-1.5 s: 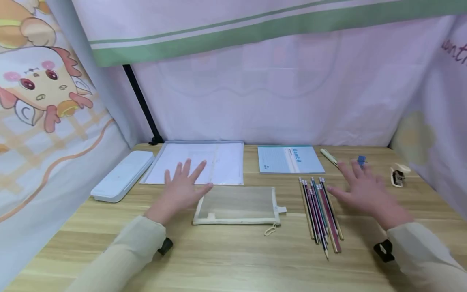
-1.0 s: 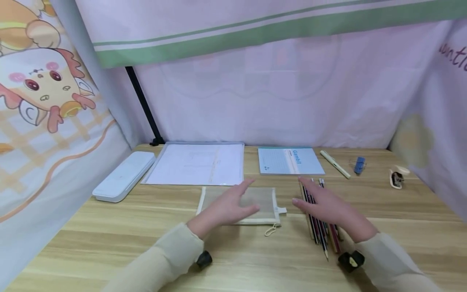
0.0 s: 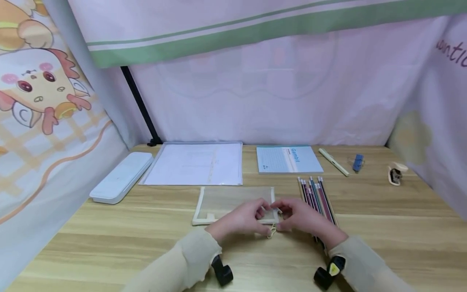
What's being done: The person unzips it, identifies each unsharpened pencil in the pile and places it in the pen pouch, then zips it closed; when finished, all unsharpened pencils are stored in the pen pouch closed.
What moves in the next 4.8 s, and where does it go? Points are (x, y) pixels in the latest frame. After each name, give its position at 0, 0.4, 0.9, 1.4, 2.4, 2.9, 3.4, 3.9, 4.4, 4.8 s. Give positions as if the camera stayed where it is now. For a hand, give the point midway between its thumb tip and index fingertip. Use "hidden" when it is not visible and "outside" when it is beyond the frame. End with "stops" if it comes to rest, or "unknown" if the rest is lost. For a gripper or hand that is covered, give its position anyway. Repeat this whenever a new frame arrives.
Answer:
translucent mesh pen pouch: (235, 203) (234, 203) (233, 202) (236, 202) (236, 203) (246, 207) stops
left hand: (267, 222) (265, 226) (264, 219) (249, 213) (182, 215) (144, 206) (214, 195) (243, 202) (247, 210) (246, 212)
right hand: (269, 216) (267, 216) (266, 214) (267, 215) (268, 215) (281, 211) (281, 212) (279, 211) (278, 207) (279, 206)

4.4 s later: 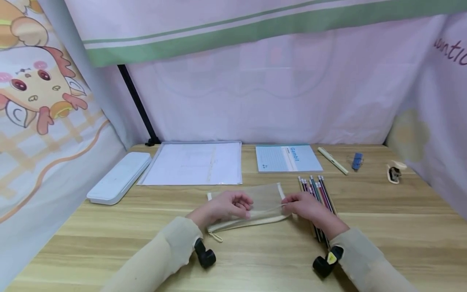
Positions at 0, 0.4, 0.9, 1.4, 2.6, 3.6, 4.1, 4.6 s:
translucent mesh pen pouch: (250, 206) (250, 207) (251, 206) (251, 206) (255, 206) (262, 208) stops
yellow unsharpened pencil: hidden hidden (334, 209) (334, 207) (282, 194) hidden hidden hidden
left hand: (247, 210) (246, 212) (246, 210) (245, 209) (253, 206) (258, 198) stops
right hand: (278, 206) (280, 205) (322, 194) (328, 201) (282, 188) (279, 196) (319, 204) (323, 207)

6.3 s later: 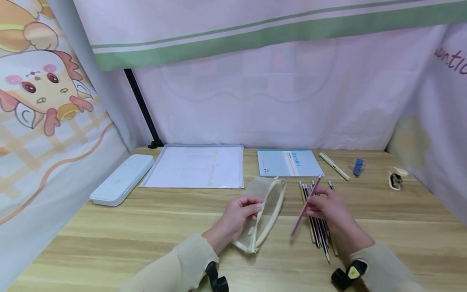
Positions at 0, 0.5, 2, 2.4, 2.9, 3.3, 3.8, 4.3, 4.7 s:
red unsharpened pencil: (306, 205) (278, 205) hidden hidden hidden hidden hidden hidden hidden
yellow unsharpened pencil: (328, 224) (328, 224) (328, 224) (330, 222) (329, 218) (317, 197) (282, 207) (272, 208) hidden
right hand: (305, 195) (275, 201) (323, 211) (322, 211) (325, 204) (312, 190) (279, 199) (259, 207) (258, 208)

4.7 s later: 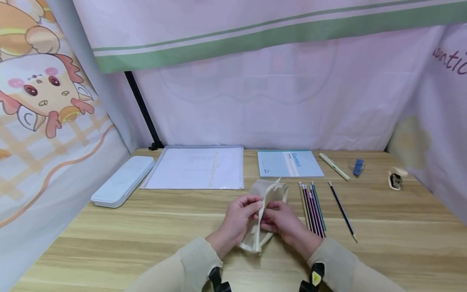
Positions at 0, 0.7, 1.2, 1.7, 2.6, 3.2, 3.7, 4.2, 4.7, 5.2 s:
black unsharpened pencil: (310, 216) (310, 216) (310, 216) (311, 216) (309, 218) (286, 205) (270, 206) (263, 206) stops
left hand: (260, 201) (253, 200) (248, 199) (247, 198) (248, 198) (251, 200) (255, 199) (253, 199) stops
right hand: (258, 208) (280, 206) (300, 209) (300, 208) (302, 206) (286, 196) (263, 208) (268, 204) (292, 206) (293, 205)

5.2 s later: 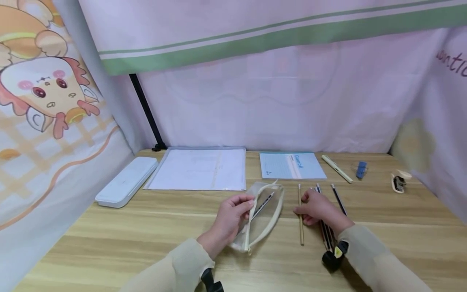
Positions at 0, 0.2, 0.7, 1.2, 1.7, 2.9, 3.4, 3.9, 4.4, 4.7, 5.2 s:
translucent mesh pen pouch: (258, 215) (258, 215) (259, 215) (261, 217) (263, 216) (265, 210) (264, 209) (265, 207) (264, 208) (262, 206) (261, 203)
yellow unsharpened pencil: (301, 215) (303, 216) (297, 214) (280, 211) (268, 212) (261, 204) (260, 202) (261, 198) (261, 199) hidden hidden
left hand: (252, 201) (252, 201) (253, 202) (255, 203) (259, 202) (258, 194) (257, 191) (258, 190) (258, 193) (254, 210) (250, 240)
right hand: (295, 206) (296, 208) (295, 202) (282, 203) (263, 214) (259, 238) (258, 239) (261, 238) (259, 241) (257, 238) (252, 235)

